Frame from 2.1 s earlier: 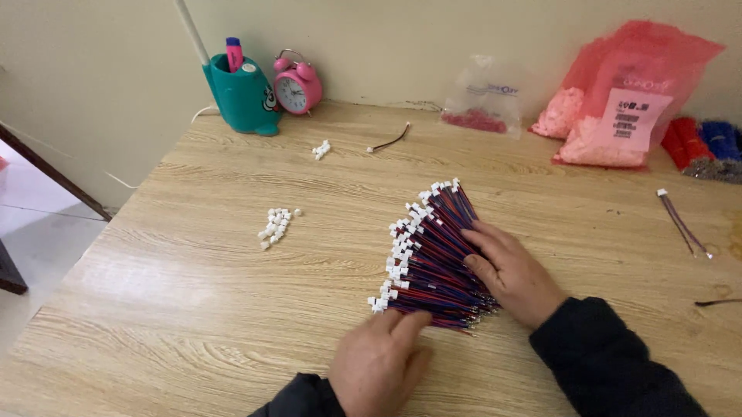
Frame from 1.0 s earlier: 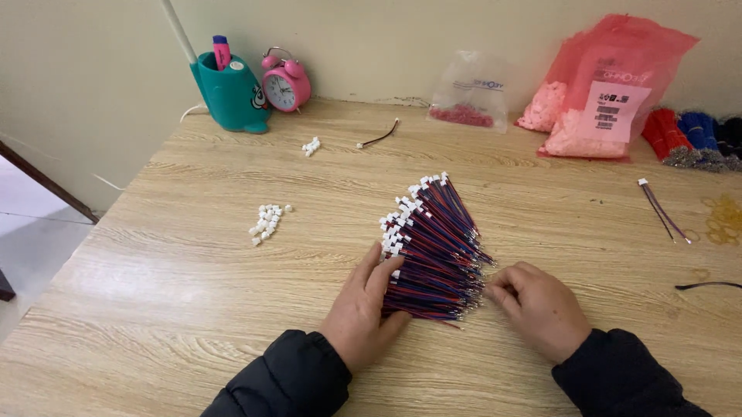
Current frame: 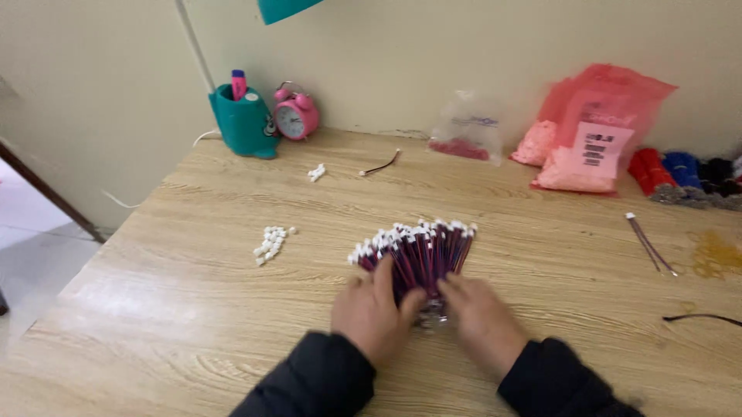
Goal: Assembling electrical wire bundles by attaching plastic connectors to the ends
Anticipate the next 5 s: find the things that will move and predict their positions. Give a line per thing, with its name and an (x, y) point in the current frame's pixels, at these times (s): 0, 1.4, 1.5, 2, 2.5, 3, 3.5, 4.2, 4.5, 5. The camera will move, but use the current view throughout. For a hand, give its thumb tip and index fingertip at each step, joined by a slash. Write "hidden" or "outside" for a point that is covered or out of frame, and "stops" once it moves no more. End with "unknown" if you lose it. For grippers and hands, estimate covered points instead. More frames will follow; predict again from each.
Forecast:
bundle of red and blue wires with white connectors: (415, 257) (442, 248) (446, 246) (434, 238) stops
three-strand wire with white connector: (647, 243) (647, 243) (647, 243) (628, 231) (554, 245) (437, 265) (445, 286) (443, 261) (429, 280) (433, 278)
left hand: (421, 292)/(387, 256) (423, 280)/(428, 238) (424, 293)/(435, 251) (426, 321)/(438, 275) (454, 279)/(444, 235) (424, 265)/(433, 262) (438, 287)/(441, 282) (407, 271)/(406, 281) (425, 283)/(423, 290) (422, 278)/(422, 276)
right hand: (454, 310)/(440, 281) (492, 274)/(501, 244) (559, 242)/(565, 229) (629, 241)/(657, 251) (486, 265)/(482, 271) (439, 283)/(441, 287) (448, 280)/(442, 274) (487, 250)/(483, 241) (433, 287)/(430, 282) (441, 281)/(439, 290)

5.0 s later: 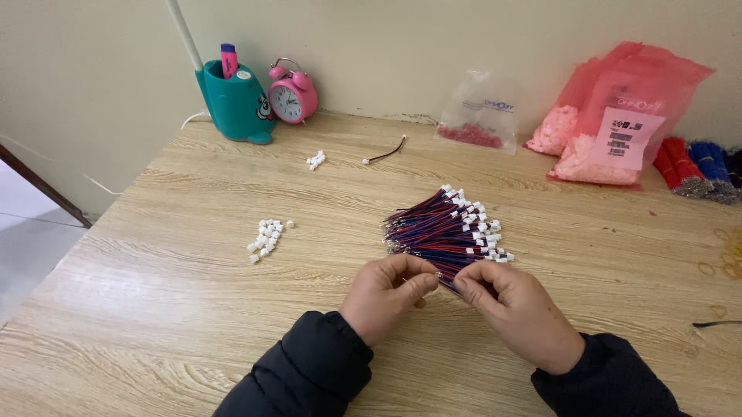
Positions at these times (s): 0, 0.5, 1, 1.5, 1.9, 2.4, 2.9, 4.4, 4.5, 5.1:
three-strand wire with white connector: (449, 280) (448, 278) (443, 289) (442, 290) (449, 292) (445, 296) (444, 293) (429, 283) stops
larger pile of white plastic connectors: (267, 237) (267, 237) (267, 237) (267, 237) (267, 237) (263, 226) hidden (260, 181) stops
small cluster of white plastic connectors: (315, 160) (315, 160) (315, 160) (315, 160) (315, 160) (315, 160) (315, 160) (335, 280) stops
single white plastic connector: hidden hidden hidden hidden hidden hidden hidden hidden (353, 280) (414, 257)
left hand: (435, 279)/(435, 276) (438, 277)/(436, 280) (440, 280)/(442, 282) (430, 273)/(435, 275) (356, 251)/(349, 220) (297, 223)/(293, 223) (285, 184)/(288, 187) (351, 290)/(349, 272) (352, 289)/(350, 277) (408, 257)/(413, 252)
right hand: (457, 283)/(454, 293) (460, 280)/(457, 289) (464, 285)/(459, 289) (464, 286)/(459, 290) (463, 287)/(461, 293) (459, 293)/(455, 296) (452, 297)/(453, 303) (437, 278)/(435, 279) (438, 281)/(434, 282) (436, 284)/(435, 293)

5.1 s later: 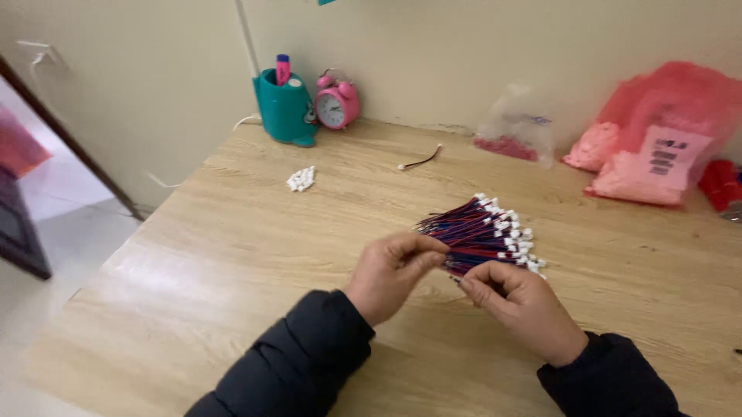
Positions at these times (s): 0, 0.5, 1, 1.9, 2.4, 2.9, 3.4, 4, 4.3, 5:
single white plastic connector: (445, 257) (452, 273) (452, 272) (462, 281) stops
left hand: (440, 256)/(444, 252) (449, 274)/(454, 264) (449, 276)/(451, 265) (456, 283)/(461, 281) (448, 274)/(453, 270) (447, 278)/(448, 266) (450, 278)/(448, 267) (451, 281)/(455, 273) (451, 281)/(455, 276) (452, 280)/(455, 269)

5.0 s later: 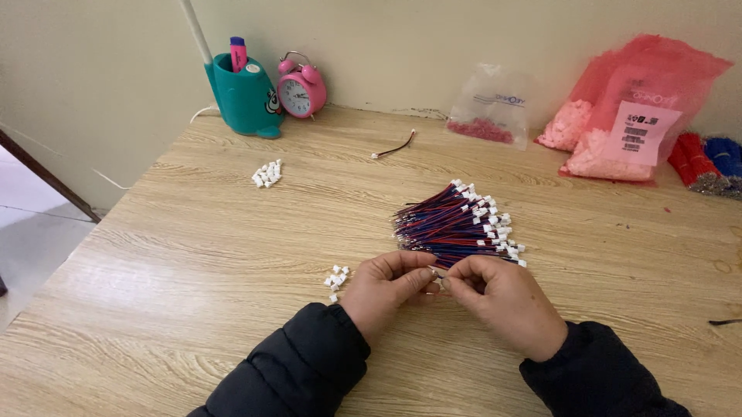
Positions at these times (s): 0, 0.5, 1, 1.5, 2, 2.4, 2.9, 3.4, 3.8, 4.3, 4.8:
three-strand wire with white connector: (444, 277) (442, 276) (441, 276) (438, 273) (442, 274) (443, 272) (444, 273) (449, 277) (466, 342) (464, 354) (464, 354)
three-strand wire with white connector: hidden hidden hidden hidden hidden hidden hidden hidden hidden (462, 270) (454, 257)
single white plastic connector: (435, 272) (435, 274) (432, 271) (429, 268) (429, 269) (431, 269) (433, 272) (430, 273) (423, 299) (415, 334) (415, 334)
left hand: (430, 272)/(432, 261) (432, 274)/(436, 269) (433, 277)/(438, 276) (423, 267)/(423, 263) (423, 270)/(422, 257) (423, 271)/(423, 257) (425, 273)/(425, 262) (425, 271)/(426, 270) (420, 313)/(428, 315) (427, 289)/(431, 293) (424, 262)/(437, 252)
right hand: (449, 282)/(448, 289) (448, 279)/(448, 285) (445, 279)/(447, 289) (439, 283)/(435, 280) (448, 279)/(449, 285) (451, 278)/(452, 286) (448, 277)/(449, 282) (439, 282)/(442, 280) (484, 275)/(485, 272) (481, 288)/(491, 289) (476, 267)/(474, 262)

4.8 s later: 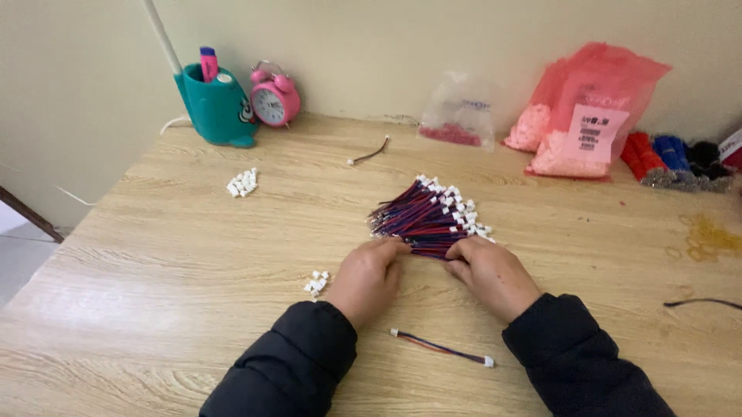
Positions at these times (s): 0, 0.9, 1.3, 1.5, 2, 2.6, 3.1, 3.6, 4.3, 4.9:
three-strand wire with white connector: (429, 255) (434, 270) (431, 263) (436, 251) (419, 275) (420, 268) (419, 270) (421, 278) stops
left hand: (400, 261)/(412, 251) (428, 274)/(430, 286) (422, 274)/(425, 280) (393, 258)/(392, 271) (410, 277)/(412, 285) (411, 266)/(409, 270) (407, 265)/(411, 270) (324, 259)/(326, 255) (394, 270)/(385, 266) (396, 275)/(404, 266)
right hand: (450, 263)/(449, 259) (440, 270)/(427, 258) (443, 274)/(439, 265) (481, 248)/(475, 238) (421, 281)/(423, 284) (429, 271)/(431, 282) (424, 274)/(421, 280) (423, 276)/(431, 287) (422, 279)/(428, 289) (422, 279)/(425, 289)

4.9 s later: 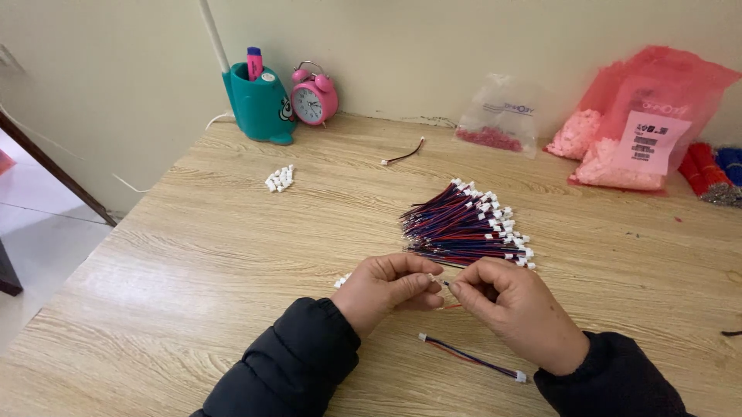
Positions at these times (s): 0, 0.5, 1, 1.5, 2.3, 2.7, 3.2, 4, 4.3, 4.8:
single white plastic connector: (431, 278) (435, 280) (435, 284) (438, 285) (437, 287) (438, 285) (443, 288) (439, 285) (440, 288) (439, 281)
left hand: (427, 280)/(436, 271) (429, 280)/(434, 274) (429, 282)/(441, 276) (431, 284)/(441, 277) (436, 290)/(439, 278) (435, 287)/(439, 281) (439, 289)/(443, 284) (436, 285)/(440, 280) (438, 288)/(443, 285) (434, 280)/(439, 273)

